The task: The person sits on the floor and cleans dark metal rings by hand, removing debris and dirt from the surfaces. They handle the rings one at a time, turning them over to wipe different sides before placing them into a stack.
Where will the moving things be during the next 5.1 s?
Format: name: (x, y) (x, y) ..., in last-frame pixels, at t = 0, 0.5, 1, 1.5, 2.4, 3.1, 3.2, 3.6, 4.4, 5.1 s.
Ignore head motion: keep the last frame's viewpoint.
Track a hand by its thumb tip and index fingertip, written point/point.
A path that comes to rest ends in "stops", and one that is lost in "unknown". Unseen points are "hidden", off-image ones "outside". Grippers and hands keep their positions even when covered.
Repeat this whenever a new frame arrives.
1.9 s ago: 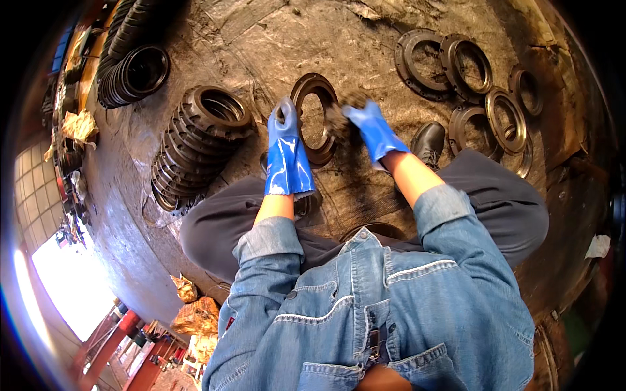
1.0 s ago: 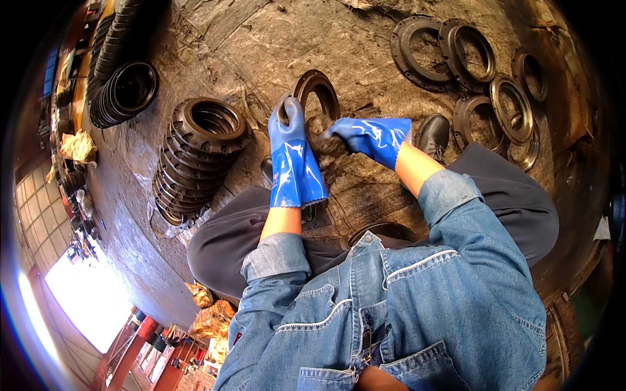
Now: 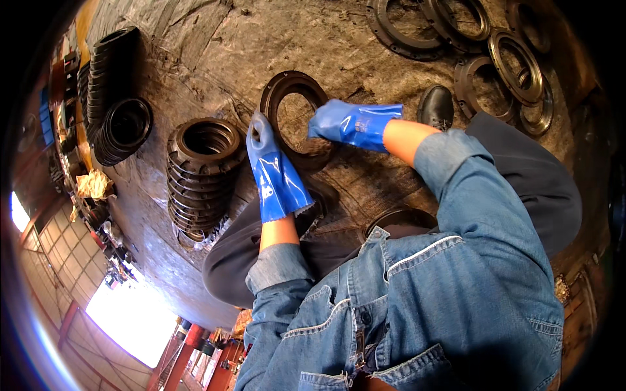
dark flanged metal ring: (297, 119) (297, 120) (305, 118) (303, 116) (339, 118) (293, 129) (298, 130) (298, 150) (301, 131) (299, 135)
clump of dirty cotton waste: (319, 140) (320, 137) (303, 60) (307, 148) (374, 80) (312, 170) (338, 162) (273, 131) (331, 104) (300, 110)
left hand: (258, 116)/(264, 114) (262, 113)/(267, 112) (259, 107)/(280, 103) (254, 120)/(279, 108) (308, 125)/(306, 98) (250, 121)/(267, 112) (256, 120)/(275, 113) (260, 140)/(269, 126) (250, 130)/(279, 121) (258, 124)/(278, 120)
right hand: (320, 132)/(319, 133) (335, 137)/(317, 126) (301, 65)/(307, 55) (313, 153)/(301, 140) (386, 89)/(407, 67) (317, 161)/(318, 153) (350, 161)/(347, 153) (294, 156)/(274, 130) (321, 95)/(329, 87) (295, 107)/(301, 94)

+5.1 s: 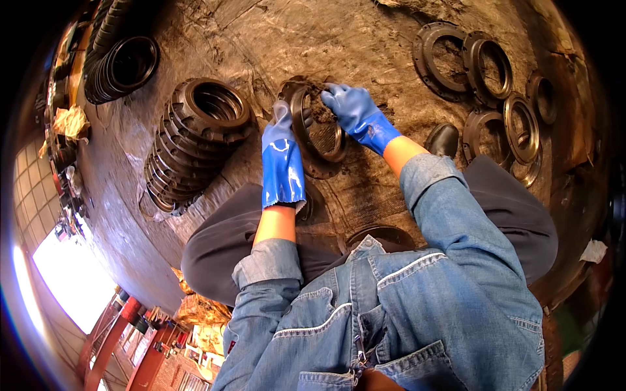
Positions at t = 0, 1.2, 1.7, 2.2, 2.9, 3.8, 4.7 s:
dark flanged metal ring: (315, 128) (311, 119) (315, 121) (316, 112) (303, 113) (225, 85) (225, 95)
clump of dirty cotton waste: (323, 104) (323, 121) (324, 101) (342, 146) (459, 82) (477, 104) (534, 148)
left hand: (280, 103)/(296, 106) (285, 94)/(300, 97) (285, 94)/(292, 99) (294, 91)/(297, 96) (282, 93)/(285, 107) (201, 75)/(186, 84) (320, 49)/(322, 29)
right hand: (321, 99)/(327, 89) (328, 122)/(316, 111) (330, 92)/(345, 96) (344, 153)/(358, 130) (460, 82)/(493, 57) (478, 121)/(483, 89) (570, 166)/(523, 87)

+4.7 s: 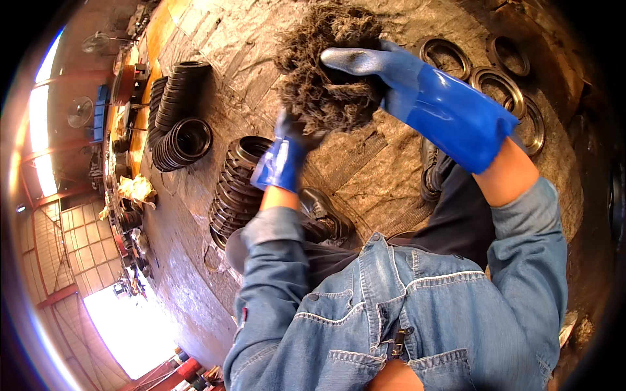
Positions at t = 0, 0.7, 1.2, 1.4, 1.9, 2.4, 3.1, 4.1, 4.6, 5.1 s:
clump of dirty cotton waste: (328, 73) (263, 101) (274, 88) (292, 73) (443, 60) (434, 77) (467, 70) (382, 147) (328, 119) (342, 165)
dark flanged metal ring: (445, 60) (445, 60) (445, 60) (445, 60) (444, 64) (450, 71) (453, 63) (359, 133) (353, 150) (342, 140)
left hand: (299, 101)/(304, 91) (220, 81)/(243, 69) (237, 66)/(276, 55) (258, 61)/(294, 54) (274, 96)/(276, 86) (310, 121)/(309, 104) (329, 118)/(331, 106) (325, 123)/(341, 127) (325, 135)/(331, 137) (305, 131)/(330, 128)
right hand: (327, 62)/(315, 61) (251, 74)/(262, 18) (289, 91)/(279, 73) (316, 69)/(300, 53) (437, 55)/(449, 51) (434, 79)/(441, 73) (451, 46)/(446, 51) (384, 122)/(386, 122) (318, 105)/(342, 99) (347, 169)/(338, 158)

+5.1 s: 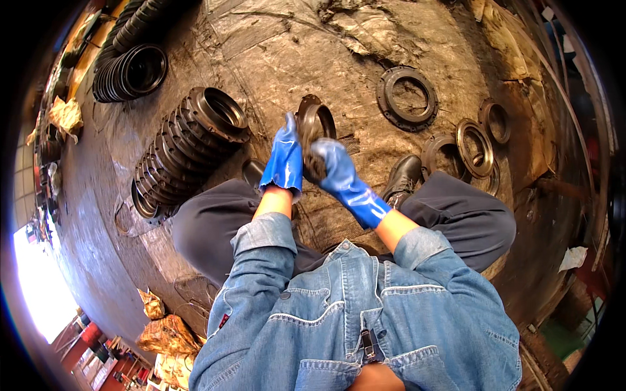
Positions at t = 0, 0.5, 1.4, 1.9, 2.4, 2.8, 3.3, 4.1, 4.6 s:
clump of dirty cotton waste: (315, 162) (323, 88) (327, 182) (351, 117) (322, 121) (333, 160) (317, 125) (326, 131) (332, 161)
left hand: (288, 111)/(311, 117) (291, 114)/(298, 128) (288, 119)/(295, 128) (302, 112)/(302, 132) (295, 114)/(297, 129) (303, 113)/(301, 129) (296, 115)/(288, 120) (292, 115)/(292, 123) (314, 113)/(308, 124)
right hand: (317, 168)/(314, 153) (320, 102)/(323, 84) (330, 171)/(321, 172) (345, 111)/(362, 105) (326, 123)/(331, 105) (332, 153)/(331, 159) (323, 125)/(317, 118) (322, 129)/(318, 123) (328, 156)/(319, 153)

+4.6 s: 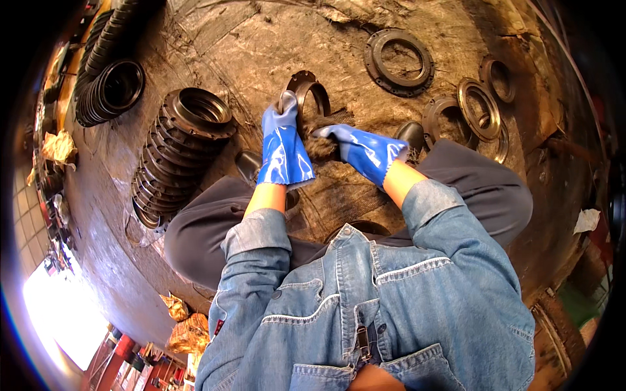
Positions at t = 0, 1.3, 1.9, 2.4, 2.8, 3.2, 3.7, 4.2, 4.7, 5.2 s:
clump of dirty cotton waste: (323, 140) (353, 126) (293, 99) (300, 138) (284, 110) (335, 114) (402, 52) (361, 52) (387, 59) (357, 52)
dark flanged metal ring: (307, 108) (292, 120) (287, 121) (292, 114) (289, 119) (296, 117) (307, 117) (243, 96) (209, 105) (210, 115)
left hand: (293, 94)/(289, 105) (251, 103)/(263, 105) (251, 101)/(267, 111) (258, 98)/(272, 111) (254, 100)/(271, 107) (272, 91)/(278, 103) (317, 113)/(304, 114) (235, 110)/(245, 103) (197, 116)/(197, 116) (191, 101)/(186, 104)
right hand: (317, 135)/(308, 133) (346, 123)/(355, 112) (301, 106)/(305, 101) (296, 124)/(291, 125) (292, 123)/(292, 107) (335, 110)/(340, 106) (397, 51)/(401, 19) (370, 62)/(369, 22) (389, 82)/(395, 22) (371, 59)/(369, 21)

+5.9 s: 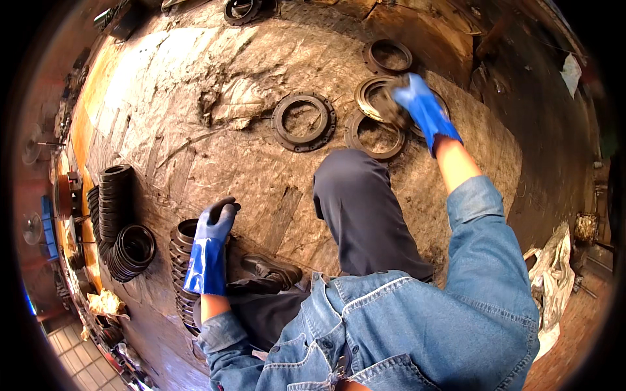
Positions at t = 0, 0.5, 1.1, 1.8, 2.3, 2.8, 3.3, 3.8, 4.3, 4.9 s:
clump of dirty cotton waste: (394, 104) (386, 123) (388, 96) (279, 226) (289, 248) (307, 204) (295, 184) (246, 226) (270, 234) (243, 208)
shiny-faced metal ring: (381, 100) (386, 104) (368, 84) (250, 208) (257, 214) (256, 220) (246, 226) stops
left hand: (229, 209)/(232, 203) (248, 225)/(247, 219) (263, 215)/(268, 211) (242, 210)/(252, 208) (243, 210)/(246, 209) (239, 217)/(238, 215) (220, 221)/(230, 220) (221, 224)/(229, 222) stops
right hand: (388, 91)/(393, 81) (386, 129)/(387, 125) (371, 84)/(374, 83) (259, 222)/(266, 216) (274, 239)/(276, 229) (284, 188)/(287, 187) (297, 190)/(285, 165) (257, 225)/(248, 224) (273, 238)/(263, 231) (252, 209)/(246, 204)

